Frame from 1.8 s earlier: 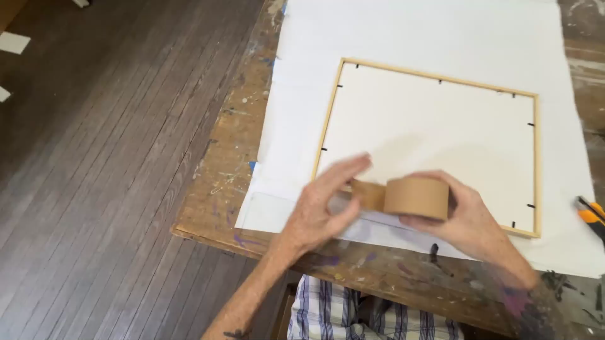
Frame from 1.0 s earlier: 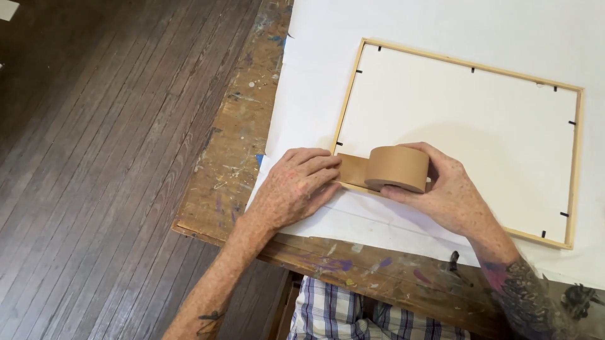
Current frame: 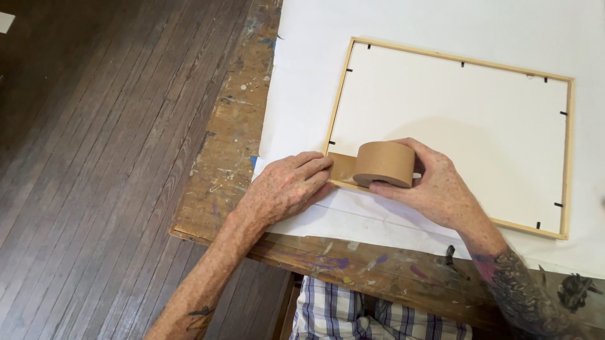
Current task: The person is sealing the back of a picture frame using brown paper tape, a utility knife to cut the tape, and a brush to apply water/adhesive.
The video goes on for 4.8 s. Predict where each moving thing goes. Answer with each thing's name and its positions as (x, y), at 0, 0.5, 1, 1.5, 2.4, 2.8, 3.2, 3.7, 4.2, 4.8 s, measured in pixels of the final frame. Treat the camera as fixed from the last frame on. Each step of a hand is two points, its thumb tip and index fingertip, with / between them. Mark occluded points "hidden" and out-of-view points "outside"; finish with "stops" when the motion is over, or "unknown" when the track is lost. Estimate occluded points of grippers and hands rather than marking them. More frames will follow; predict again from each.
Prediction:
brown paper tape roll: (384, 164) (467, 182) outside outside outside stops
left hand: (330, 183)/(329, 176) (336, 184)/(328, 179) (340, 190)/(338, 185) (341, 189)/(341, 184) (339, 180)/(326, 183) (349, 181)/(334, 170) (503, 223)/(510, 224) (524, 232)/(533, 227) (517, 228)/(532, 223) (510, 226)/(530, 220)
right hand: (372, 192)/(382, 150) (455, 210)/(466, 171) outside outside (430, 204)/(432, 201) (555, 235)/(554, 229) (554, 233)/(555, 227) (564, 234)/(562, 228) (567, 224)/(562, 221) (563, 207)/(561, 204)

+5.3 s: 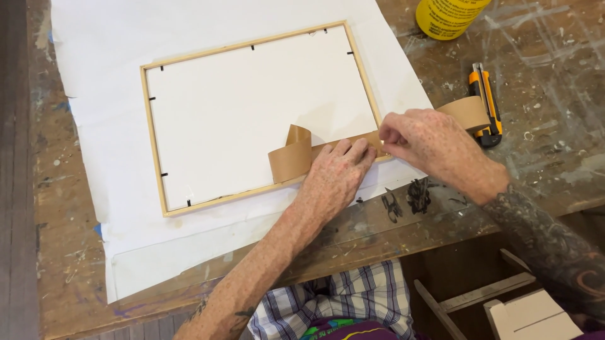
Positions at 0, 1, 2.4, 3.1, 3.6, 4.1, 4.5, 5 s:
left hand: (356, 166)/(370, 154) (384, 145)/(380, 137) (464, 176)/(463, 149) (460, 152)/(457, 144) (457, 157)/(456, 149) (436, 148)/(442, 145) (449, 163)/(453, 159) (453, 168)/(457, 167)
right hand: (389, 151)/(388, 142) (437, 134)/(473, 87) (455, 181)/(464, 154) (453, 149)/(459, 142) (478, 157)/(483, 134) (474, 160)/(479, 151) (455, 162)/(463, 155) (464, 170)/(469, 163)

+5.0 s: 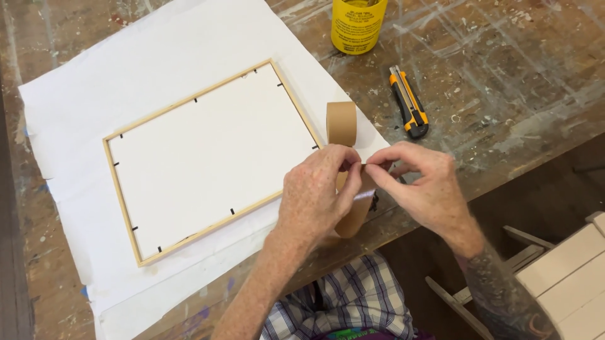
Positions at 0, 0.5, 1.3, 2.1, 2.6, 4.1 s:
orange and black utility knife: (408, 103) (408, 103) (426, 104) (406, 184) (440, 176) (452, 142)
left hand: (356, 167)/(357, 166) (355, 181)/(359, 170) (339, 183)/(344, 152) (330, 176)/(336, 171) (342, 183)/(341, 157) (350, 183)/(355, 162)
right hand: (368, 167)/(367, 161) (360, 171)/(360, 168) (423, 111)/(426, 94) (419, 179)/(413, 168) (443, 194)/(435, 152) (464, 154)/(447, 123)

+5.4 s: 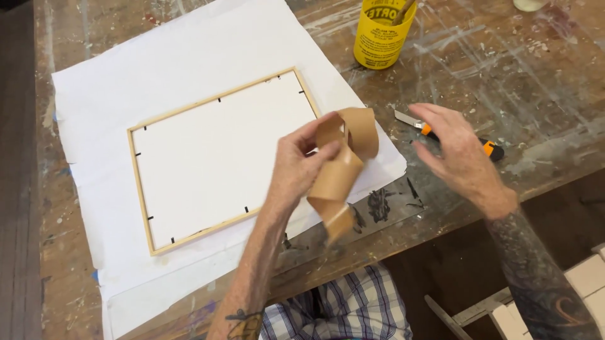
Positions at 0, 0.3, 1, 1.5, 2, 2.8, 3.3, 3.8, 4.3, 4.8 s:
brown paper tape roll: (361, 131) (361, 131) (356, 117) (331, 95) (337, 89) stops
strip of brown paper tape: (335, 179) (319, 219) (297, 265) (280, 259) (293, 257) (305, 270) (303, 246) (300, 235) (275, 295) (289, 289)
orange and black utility knife: (454, 138) (444, 154) stops
left hand: (339, 148)/(333, 115) (334, 192)/(334, 148) (311, 236)/(313, 197) (287, 221)/(277, 193) (248, 224)/(259, 205) (270, 213)/(275, 205) (189, 214)/(184, 208) outside/(236, 329) (248, 238)/(257, 219) (263, 226)/(260, 228)
right hand: (414, 145)/(412, 106) (389, 126)/(358, 110) (368, 119)/(363, 96) (329, 92)/(329, 79) (296, 204)/(289, 191) (301, 236)/(303, 215) (359, 271)/(358, 256) (358, 153)/(356, 142) (275, 232)/(269, 218) (260, 244)/(269, 228)

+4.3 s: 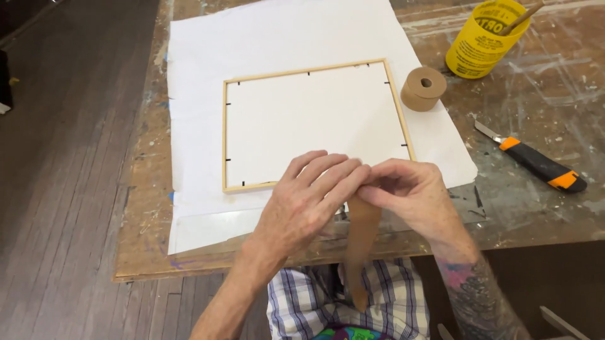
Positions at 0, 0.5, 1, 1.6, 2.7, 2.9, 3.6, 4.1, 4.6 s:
strip of brown paper tape: (361, 238) (366, 242) (374, 205) (325, 216) (352, 206) (352, 206) (315, 220) (322, 206) (322, 206)
yellow plastic cup: (485, 40) (485, 40) (485, 40) (485, 40) (485, 40) (488, 39) (479, 135) (475, 133) (482, 144)
foam brush with wooden handle: (522, 19) (522, 19) (522, 19) (522, 19) (522, 19) (521, 19) (499, 126) (491, 127) (492, 123)
left hand: (349, 183)/(364, 167) (349, 184)/(346, 185) (280, 174)/(276, 168) (218, 216)/(218, 227) (430, 128)/(415, 78) (432, 114)/(415, 62) (387, 215)/(379, 182) (448, 195)/(423, 134) (484, 165)/(475, 108)
right hand: (359, 192)/(357, 178) (342, 200)/(353, 188) (439, 240)/(437, 216) (413, 206)/(410, 199) (475, 52)/(556, 16) (471, 44)/(546, 9) (465, 160)/(532, 100) (507, 117)/(514, 108) (485, 130)/(497, 120)

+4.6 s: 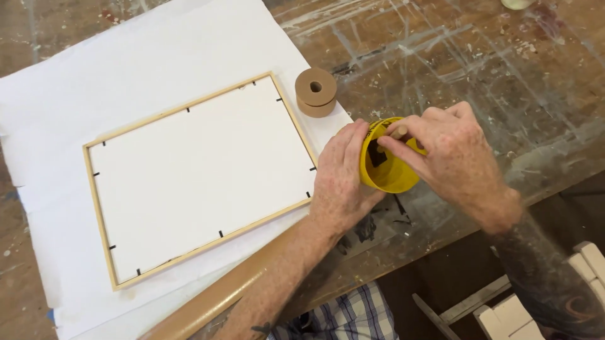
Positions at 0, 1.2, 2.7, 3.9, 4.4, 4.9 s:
strip of brown paper tape: (227, 291) (227, 291) (229, 298) (244, 301) (240, 303) (218, 313)
yellow plastic cup: (389, 156) (390, 149) (393, 141) stops
foam brush with wooden handle: (388, 144) (397, 141) (425, 150) (189, 316) (191, 313) (208, 306)
left hand: (396, 180)/(367, 128) (386, 182)/(365, 125) outside/(159, 331) outside/(158, 332) outside/(152, 332) outside/(151, 333)
right hand: (385, 146)/(395, 131) (383, 132)/(405, 120) (425, 169)/(412, 165) (204, 301)/(212, 291) (205, 298)/(213, 288) (227, 297)/(237, 268)

